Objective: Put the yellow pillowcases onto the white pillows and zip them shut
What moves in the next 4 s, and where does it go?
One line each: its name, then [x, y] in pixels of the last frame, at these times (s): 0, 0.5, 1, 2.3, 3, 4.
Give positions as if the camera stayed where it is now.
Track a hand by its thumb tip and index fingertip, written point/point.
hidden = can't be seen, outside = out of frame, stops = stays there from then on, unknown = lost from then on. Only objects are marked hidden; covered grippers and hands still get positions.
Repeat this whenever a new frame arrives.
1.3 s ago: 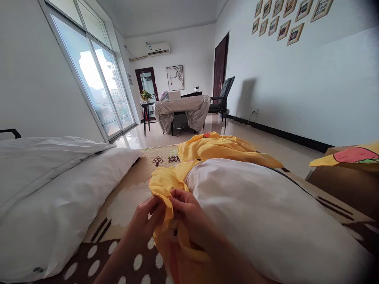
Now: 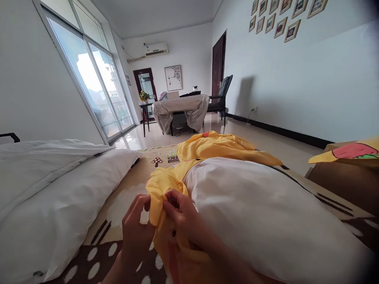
left hand: [156, 208]/[154, 209] [160, 203]/[162, 208] [160, 204]/[158, 213] [159, 200]/[164, 204] [161, 208]/[163, 207] [158, 208]/[160, 213]
right hand: [161, 201]/[165, 207] [164, 208]/[163, 210] [162, 201]/[168, 208] [164, 200]/[165, 203] [165, 197]/[166, 202] [156, 207]/[159, 211]

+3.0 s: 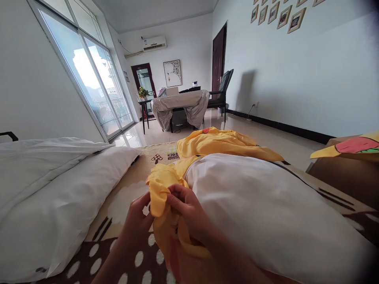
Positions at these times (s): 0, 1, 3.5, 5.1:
yellow rabbit-print pillowcase: [167, 221] [167, 227] [156, 226] [162, 222]
left hand: [161, 206]/[162, 204] [157, 205]/[159, 210] [107, 183]/[108, 180] [101, 187]/[108, 179]
right hand: [164, 194]/[165, 199] [155, 204]/[158, 209] [174, 237]/[177, 221] [188, 214]/[190, 218]

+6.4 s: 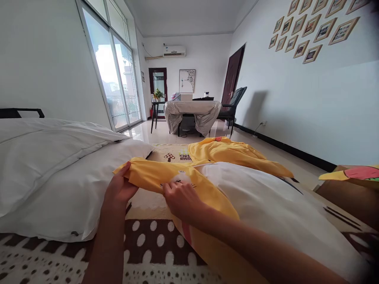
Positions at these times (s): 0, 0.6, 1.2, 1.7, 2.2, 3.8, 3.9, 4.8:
yellow rabbit-print pillowcase: [204, 199] [204, 198] [198, 222] [194, 222] [201, 199] [181, 207] stops
left hand: [132, 163]/[135, 159] [136, 162]/[140, 157] [136, 163]/[139, 159] [136, 163]/[138, 162] [156, 171]/[150, 176] [142, 166]/[143, 164] unknown
right hand: [171, 193]/[169, 195] [162, 185]/[163, 187] [157, 193]/[162, 193] [159, 193]/[155, 193] [150, 184]/[151, 190] [193, 213]/[184, 208] [190, 215]/[185, 209] [188, 198]/[188, 206]

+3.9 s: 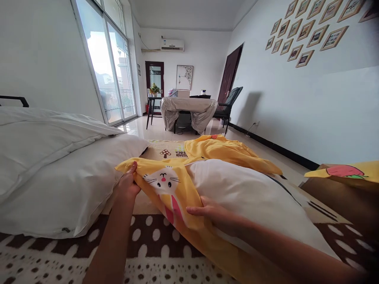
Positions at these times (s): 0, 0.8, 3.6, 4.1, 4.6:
yellow rabbit-print pillowcase: [178, 201] [177, 201] [189, 219] [195, 222] [182, 224]
white pillow with navy patch: [255, 199] [255, 199] [255, 199] [247, 199] [243, 203]
right hand: [187, 209]/[181, 204] [185, 192]/[184, 201] [216, 244]/[210, 241] [244, 241]/[250, 241] unknown

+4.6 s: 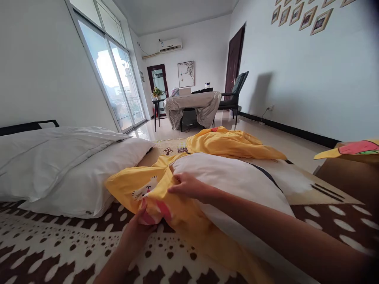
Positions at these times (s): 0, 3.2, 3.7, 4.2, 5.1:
yellow rabbit-print pillowcase: [175, 207] [178, 126] [187, 160] [190, 162] [214, 152]
white pillow with navy patch: [237, 189] [298, 112] [282, 177] [277, 167] [256, 152]
left hand: [149, 205]/[150, 199] [121, 183]/[119, 180] [147, 142]/[143, 136] [152, 149]/[153, 149] [166, 159]/[164, 162]

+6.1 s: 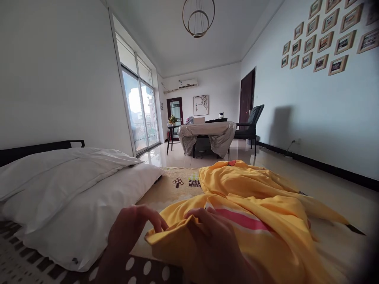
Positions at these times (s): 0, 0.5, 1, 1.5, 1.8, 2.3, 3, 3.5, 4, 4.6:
yellow rabbit-print pillowcase: [246, 233] [258, 235] [244, 233] [242, 236] [241, 236] [239, 236] [241, 237] [242, 237] [238, 235] [241, 236]
left hand: [142, 208]/[156, 228] [174, 223]/[168, 231] [165, 218]/[165, 226] [167, 227]/[170, 234] [165, 232]/[164, 239] [153, 221]/[150, 229] [164, 252]/[158, 256] [160, 253]/[155, 251] [165, 238]/[157, 246] [163, 244]/[170, 236]
right hand: [191, 216]/[189, 226] [205, 219]/[202, 215] [180, 228]/[175, 225] [174, 236]/[172, 241] [173, 237]/[167, 244] [176, 241]/[178, 253] [169, 242]/[170, 255] [166, 251]/[155, 248] [159, 260]/[164, 271] [178, 239]/[174, 241]

